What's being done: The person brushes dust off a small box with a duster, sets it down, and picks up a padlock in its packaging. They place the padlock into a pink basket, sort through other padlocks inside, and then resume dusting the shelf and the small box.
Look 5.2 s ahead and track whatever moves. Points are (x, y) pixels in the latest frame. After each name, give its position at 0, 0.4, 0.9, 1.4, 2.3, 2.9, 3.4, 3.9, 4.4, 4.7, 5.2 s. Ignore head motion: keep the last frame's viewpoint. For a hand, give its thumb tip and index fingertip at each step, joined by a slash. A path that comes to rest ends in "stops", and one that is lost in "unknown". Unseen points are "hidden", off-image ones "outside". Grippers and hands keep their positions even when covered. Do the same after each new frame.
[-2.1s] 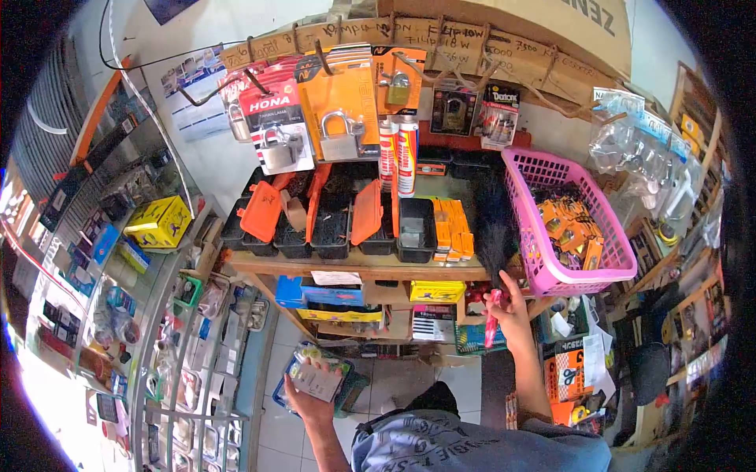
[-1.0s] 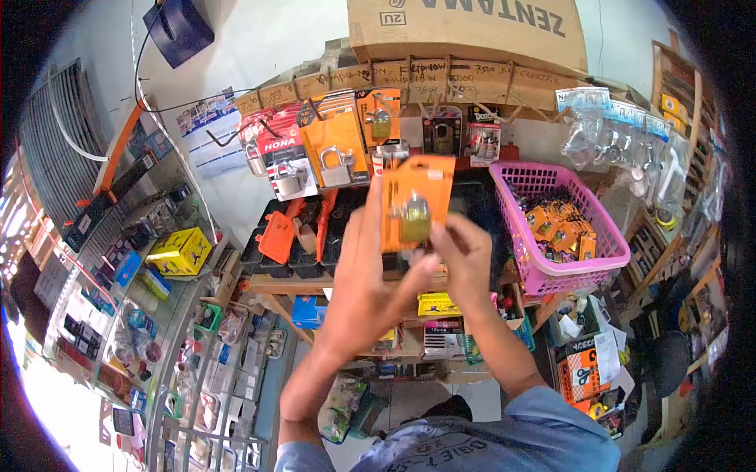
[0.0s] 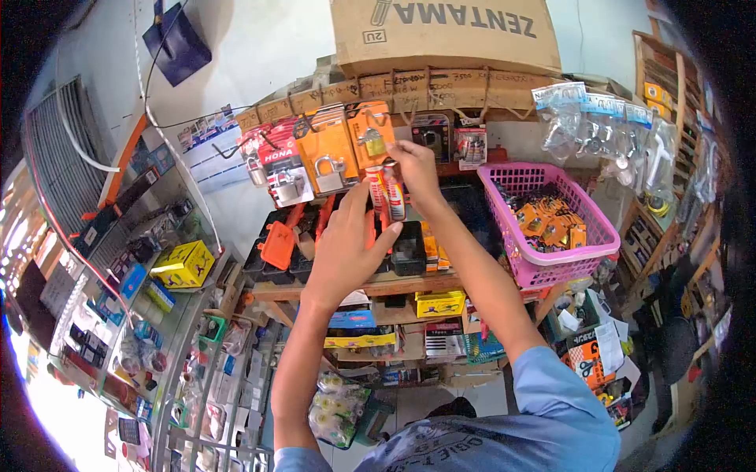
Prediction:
black feather duster with pink handle: (475, 230) (475, 230) (475, 230) (475, 230) (475, 230) (475, 230) (479, 248) (473, 262) (394, 403) (389, 416) (377, 429)
small stack of orange padlock packs: hidden hidden hidden hidden (555, 203) (461, 352) (403, 366) (347, 388) (335, 416) (328, 402) (312, 424)
left hand: (397, 228)/(362, 181) (399, 251)/(374, 207) (349, 358)/(353, 351) (364, 408)/(359, 403) (395, 383)/(390, 371) (444, 342)/(481, 344) (367, 357)/(404, 344) (309, 395)/(332, 363) (315, 413)/(325, 382) (311, 417)/(321, 386) (296, 438)/(301, 408)
right hand: (388, 144)/(383, 153) (385, 146)/(384, 152) (496, 239)/(490, 231) (550, 210)/(557, 212) (560, 199)/(569, 200) (472, 346)/(478, 335) (498, 294)/(489, 291) (480, 312)/(471, 309) (468, 411)/(453, 410) (467, 404)/(449, 405) (451, 413)/(458, 412)

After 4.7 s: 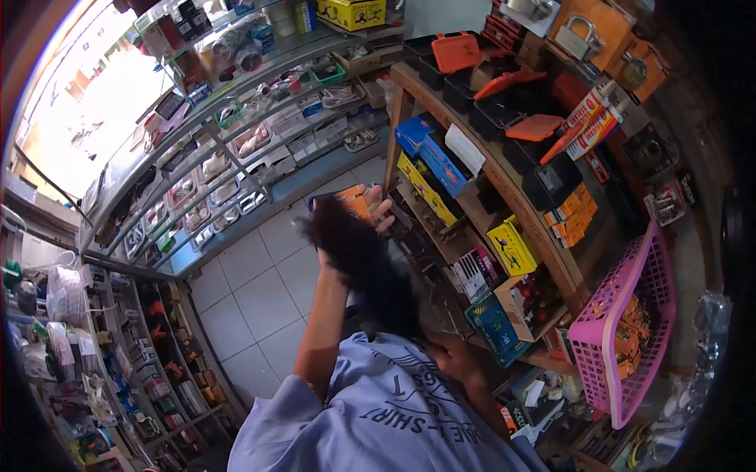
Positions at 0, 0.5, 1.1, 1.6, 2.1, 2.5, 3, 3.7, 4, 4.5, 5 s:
black feather duster with pink handle: (376, 274) (355, 270) (354, 246) (367, 246) (364, 260) (408, 275) (415, 343) (449, 332) (445, 324) (461, 320) (471, 323)
small stack of orange padlock packs: (350, 205) (314, 208) (282, 229) (294, 224) (311, 229) (346, 245) (374, 267) (416, 299) (413, 288) (433, 288) (454, 284)
left hand: (321, 201)/(362, 185) (288, 205)/(323, 186) (250, 223)/(274, 197) (267, 209)/(297, 189) (286, 206)/(325, 190) (309, 223)/(355, 211) (389, 311)/(408, 300) (422, 274)/(433, 267) (407, 252)/(439, 246) (418, 252)/(457, 256) (443, 247)/(490, 255)
right hand: (429, 343)/(420, 325) (412, 333)/(416, 339) (403, 315)/(413, 324) (411, 321)/(414, 327) (417, 332)/(423, 344) (438, 354)/(438, 363) (437, 397)/(438, 408) (457, 383)/(449, 372) (453, 379)/(445, 372) (459, 392)/(460, 372) (469, 389)/(464, 385)

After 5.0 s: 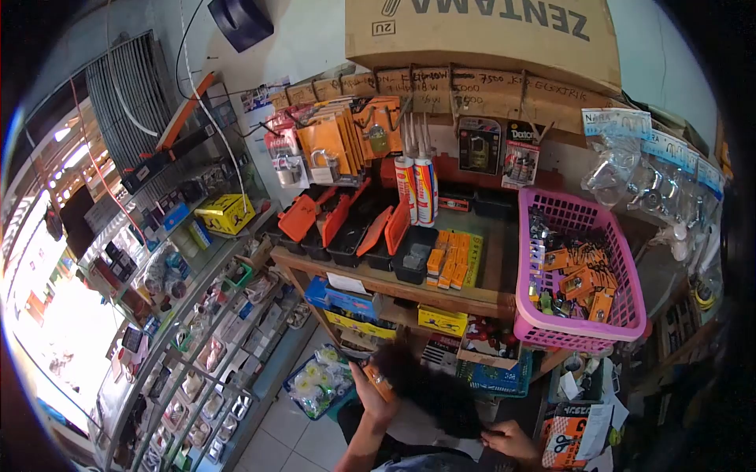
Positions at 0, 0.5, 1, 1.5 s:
left hand: (351, 362)/(392, 344) (351, 361)/(386, 343) (363, 352)/(395, 337) (374, 343)/(413, 329)

